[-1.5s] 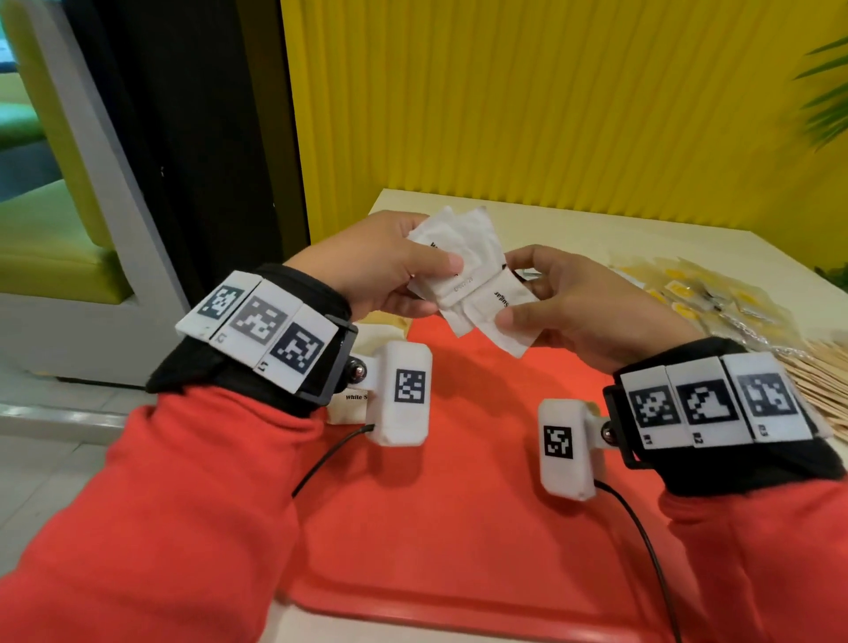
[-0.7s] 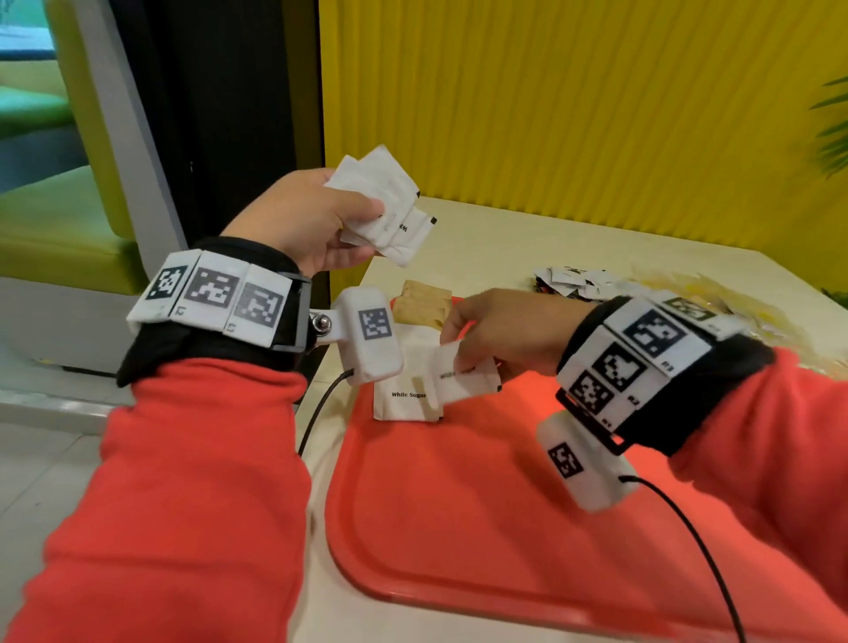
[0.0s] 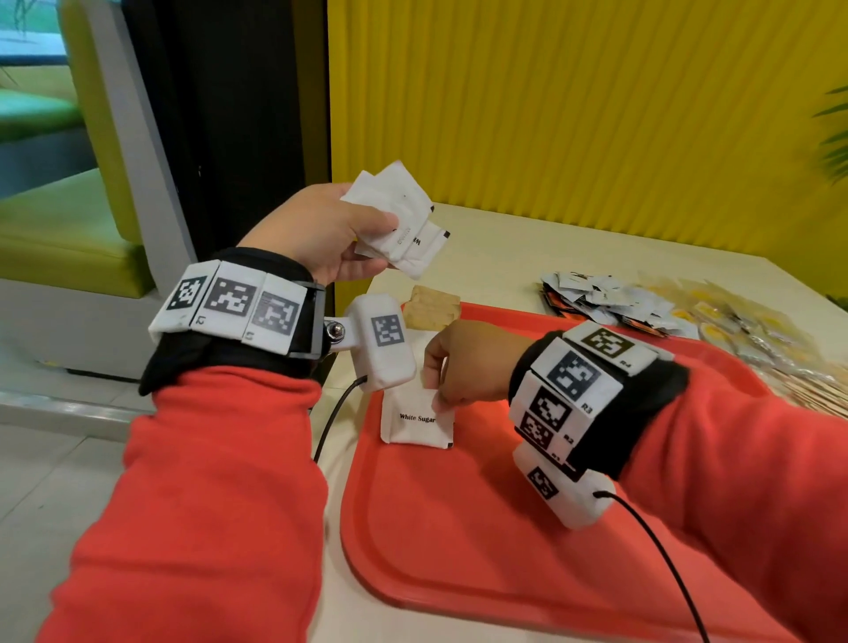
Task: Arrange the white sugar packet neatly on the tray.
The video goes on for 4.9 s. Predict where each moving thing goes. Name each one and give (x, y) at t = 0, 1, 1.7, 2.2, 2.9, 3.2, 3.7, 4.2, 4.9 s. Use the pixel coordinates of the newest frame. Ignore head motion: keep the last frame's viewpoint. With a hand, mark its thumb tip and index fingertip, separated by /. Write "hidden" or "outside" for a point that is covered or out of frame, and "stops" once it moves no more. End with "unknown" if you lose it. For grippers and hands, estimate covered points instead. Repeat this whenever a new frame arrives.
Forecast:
white sugar packet: hidden (470, 280) (443, 450) (441, 454) (430, 447) (421, 441) (417, 436) (417, 436) hidden
white sugar packet: hidden hidden hidden hidden hidden hidden hidden (422, 272) (423, 443)
bunch of white sugar packets: (398, 216) (423, 248) (380, 222) (385, 224) (387, 226) (387, 226) (401, 247) (431, 235) (378, 235)
left hand: (395, 217)/(397, 202) (424, 238)/(435, 235) (373, 212)/(380, 206) (381, 213)/(389, 210) (382, 215)/(390, 209) (382, 215)/(388, 212) (396, 245)/(402, 233) (435, 238)/(445, 239) (381, 230)/(392, 225)
right hand: (430, 405)/(424, 387) (473, 290)/(462, 241) (442, 382)/(438, 380) (445, 443)/(415, 411) (435, 409)/(431, 409) (438, 417)/(438, 420) (425, 330)/(439, 318) (428, 281)/(430, 222) (447, 427)/(434, 423)

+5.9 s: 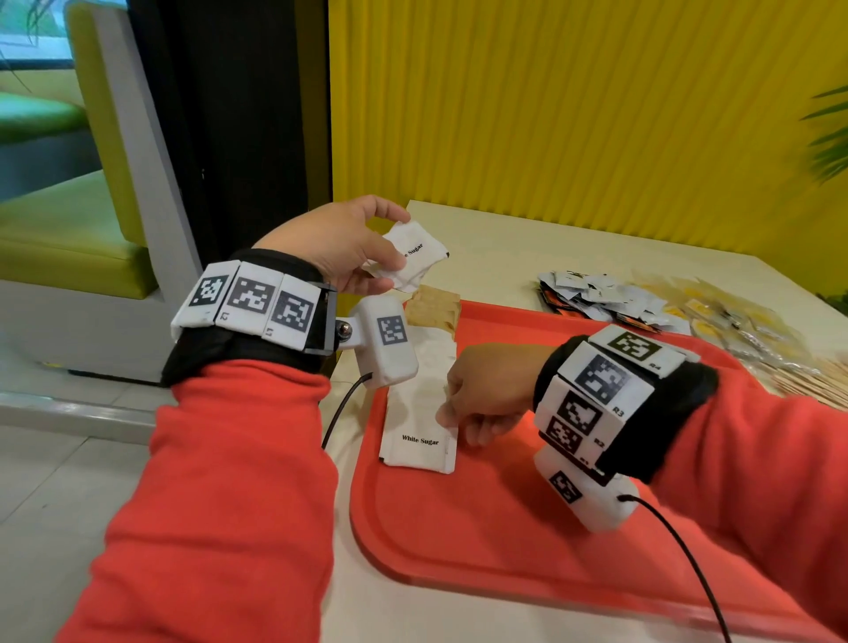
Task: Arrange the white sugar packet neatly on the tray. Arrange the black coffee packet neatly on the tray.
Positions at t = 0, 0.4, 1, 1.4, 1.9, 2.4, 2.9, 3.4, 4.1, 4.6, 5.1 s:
white sugar packet: hidden (426, 260) (446, 346) (417, 451) (416, 461) (419, 464) (419, 464) hidden hidden hidden hidden
white sugar packet: hidden hidden (418, 243) (418, 240) (423, 238) (447, 266) (430, 435) (416, 473) stops
left hand: (404, 266)/(414, 226) (418, 276)/(426, 232) (399, 229)/(398, 228) (401, 222)/(391, 227) (397, 227)/(398, 223) (431, 242)/(433, 243) (420, 408)/(422, 395) (404, 462)/(396, 432) (434, 296)/(405, 293) (432, 255)/(422, 287) (462, 277)/(430, 271)
right hand: (437, 416)/(457, 425) (442, 248)/(435, 228) (470, 351)/(475, 349) (443, 439)/(445, 437) (435, 446)/(453, 457) (468, 387)/(471, 393) (462, 430)/(466, 427) (459, 445)/(476, 453) (457, 286)/(465, 318) (462, 269)/(438, 311) (472, 264)/(469, 288)

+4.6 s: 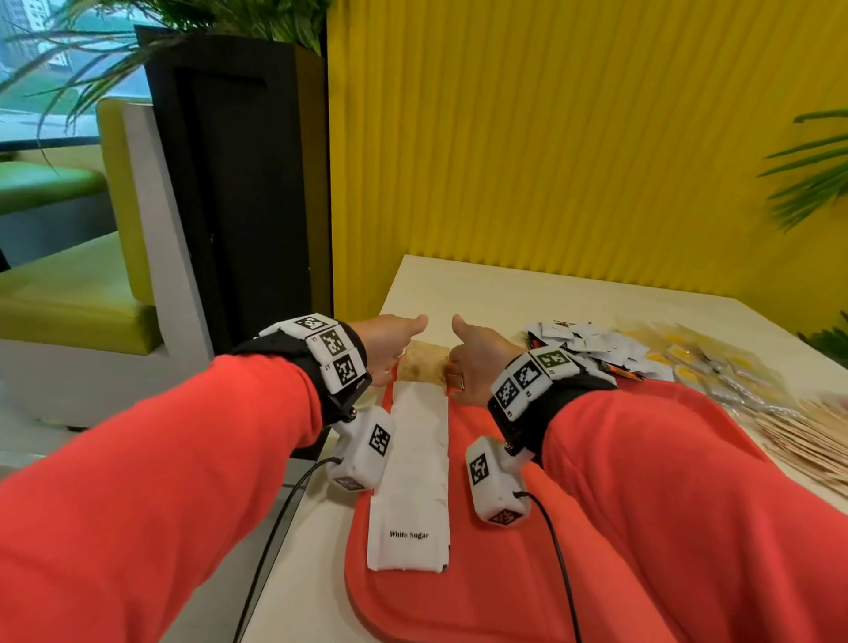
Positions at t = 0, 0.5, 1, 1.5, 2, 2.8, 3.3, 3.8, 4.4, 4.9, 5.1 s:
black coffee packet: hidden hidden hidden (627, 370) (645, 333) (693, 307) (689, 308) (689, 310) (668, 306) (681, 306) (682, 305)
pair of black coffee packets: hidden hidden hidden hidden hidden (564, 366) (558, 343) (553, 318) (620, 297) (629, 284) (644, 289)
left hand: (422, 315)/(415, 342) (451, 334)/(422, 327) (573, 331)/(548, 333) (625, 361)/(617, 359) (624, 330)/(622, 335) (576, 348)/(553, 346) unknown
right hand: (452, 325)/(430, 366) (460, 321)/(459, 343) (640, 275)/(627, 276) (668, 301)/(657, 306) (648, 313)/(647, 332) (671, 308)/(676, 307) (668, 309)/(672, 308) (667, 308)/(677, 308) (643, 312)/(646, 299) (657, 307)/(665, 293) (659, 305)/(671, 297)

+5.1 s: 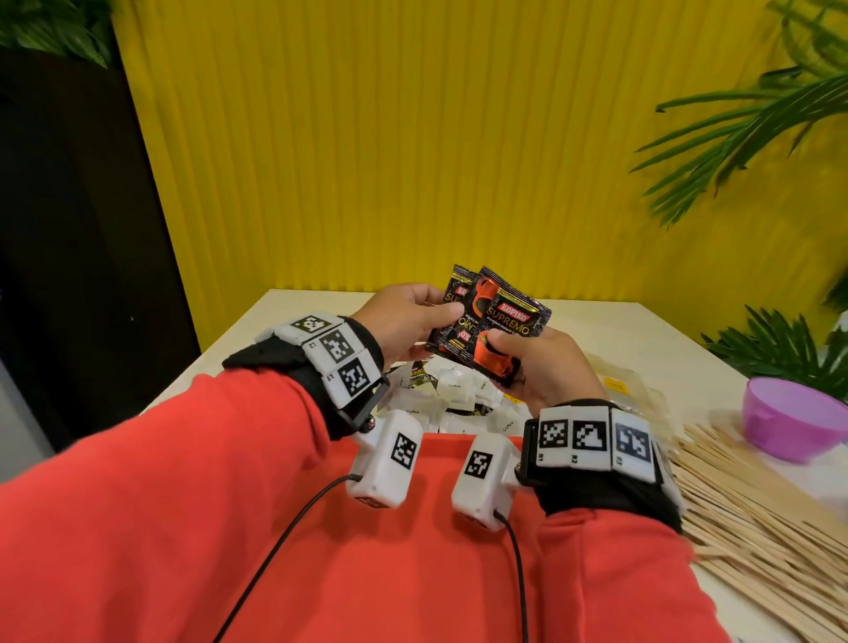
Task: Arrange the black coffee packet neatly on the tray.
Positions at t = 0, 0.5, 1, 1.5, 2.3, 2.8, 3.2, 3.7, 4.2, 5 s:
black coffee packet: (509, 331) (518, 324) (523, 321) (500, 328) (521, 332) (526, 333) (527, 336) (526, 335) (529, 337) (503, 334)
pair of black coffee packets: (462, 316) (449, 336) (449, 308) (463, 318) hidden hidden hidden hidden hidden hidden
black coffee packet: hidden hidden hidden hidden (409, 380) (427, 362) (416, 339) (426, 323) (429, 340) (467, 349)
left hand: (461, 309)/(455, 309) (443, 323)/(442, 314) (446, 308)/(439, 304) (467, 301)/(467, 321) (422, 344)/(404, 368) (408, 369)/(396, 368) (397, 332)/(400, 335) (403, 316)/(412, 311) (400, 326)/(409, 325) (470, 324)/(487, 328)
right hand: (485, 334)/(494, 323) (501, 335)/(493, 312) (501, 330)/(508, 301) (481, 338)/(478, 316) (503, 334)/(510, 318) (507, 339)/(514, 323) (506, 340)/(514, 324) (504, 342)/(513, 327) (504, 337)/(516, 324) (483, 334)/(477, 325)

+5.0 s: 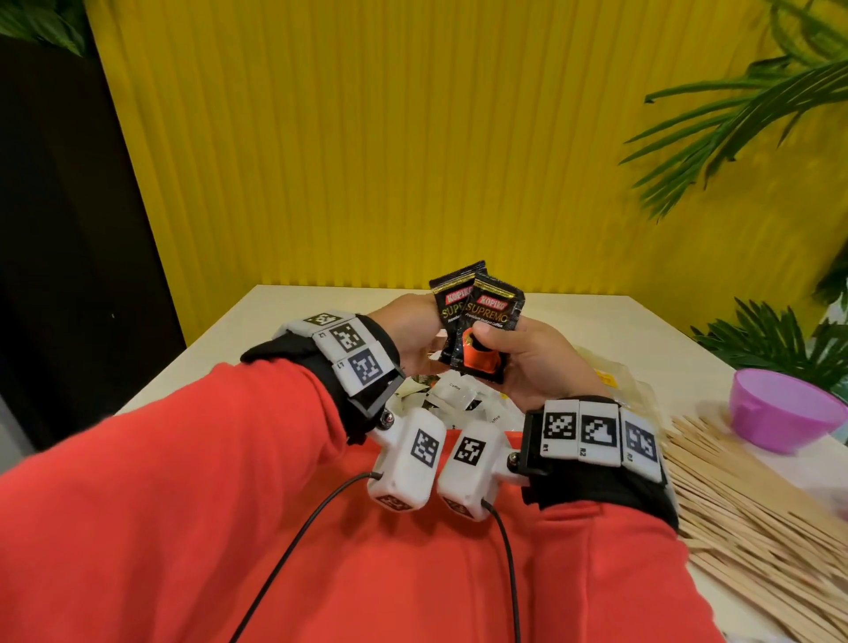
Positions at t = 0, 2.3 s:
black coffee packet: (488, 326) (524, 357)
left hand: (455, 317)/(472, 321) (448, 397)/(422, 384)
right hand: (467, 327)/(461, 318) (517, 360)/(519, 356)

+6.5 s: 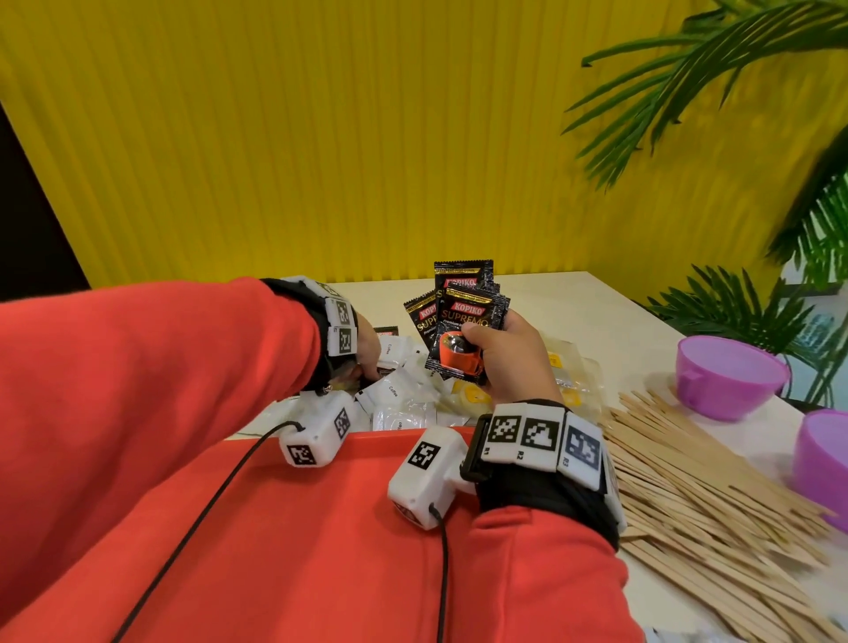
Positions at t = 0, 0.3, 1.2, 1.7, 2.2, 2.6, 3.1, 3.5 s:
black coffee packet: (465, 331) (463, 331) (470, 311) (456, 331) (496, 322) (488, 323) (478, 326) (476, 327)
black coffee packet: hidden (347, 358) (416, 321) hidden hidden hidden hidden hidden
clump of white packets: hidden hidden hidden hidden (435, 401) (413, 400) (353, 363) (352, 385)
right hand: (458, 328)/(460, 312) (455, 330)/(455, 315) (464, 311)/(462, 294) (444, 329)/(446, 314) (490, 323)/(499, 304) (483, 325)/(495, 308) (472, 329)/(481, 313) (470, 331)/(482, 314)

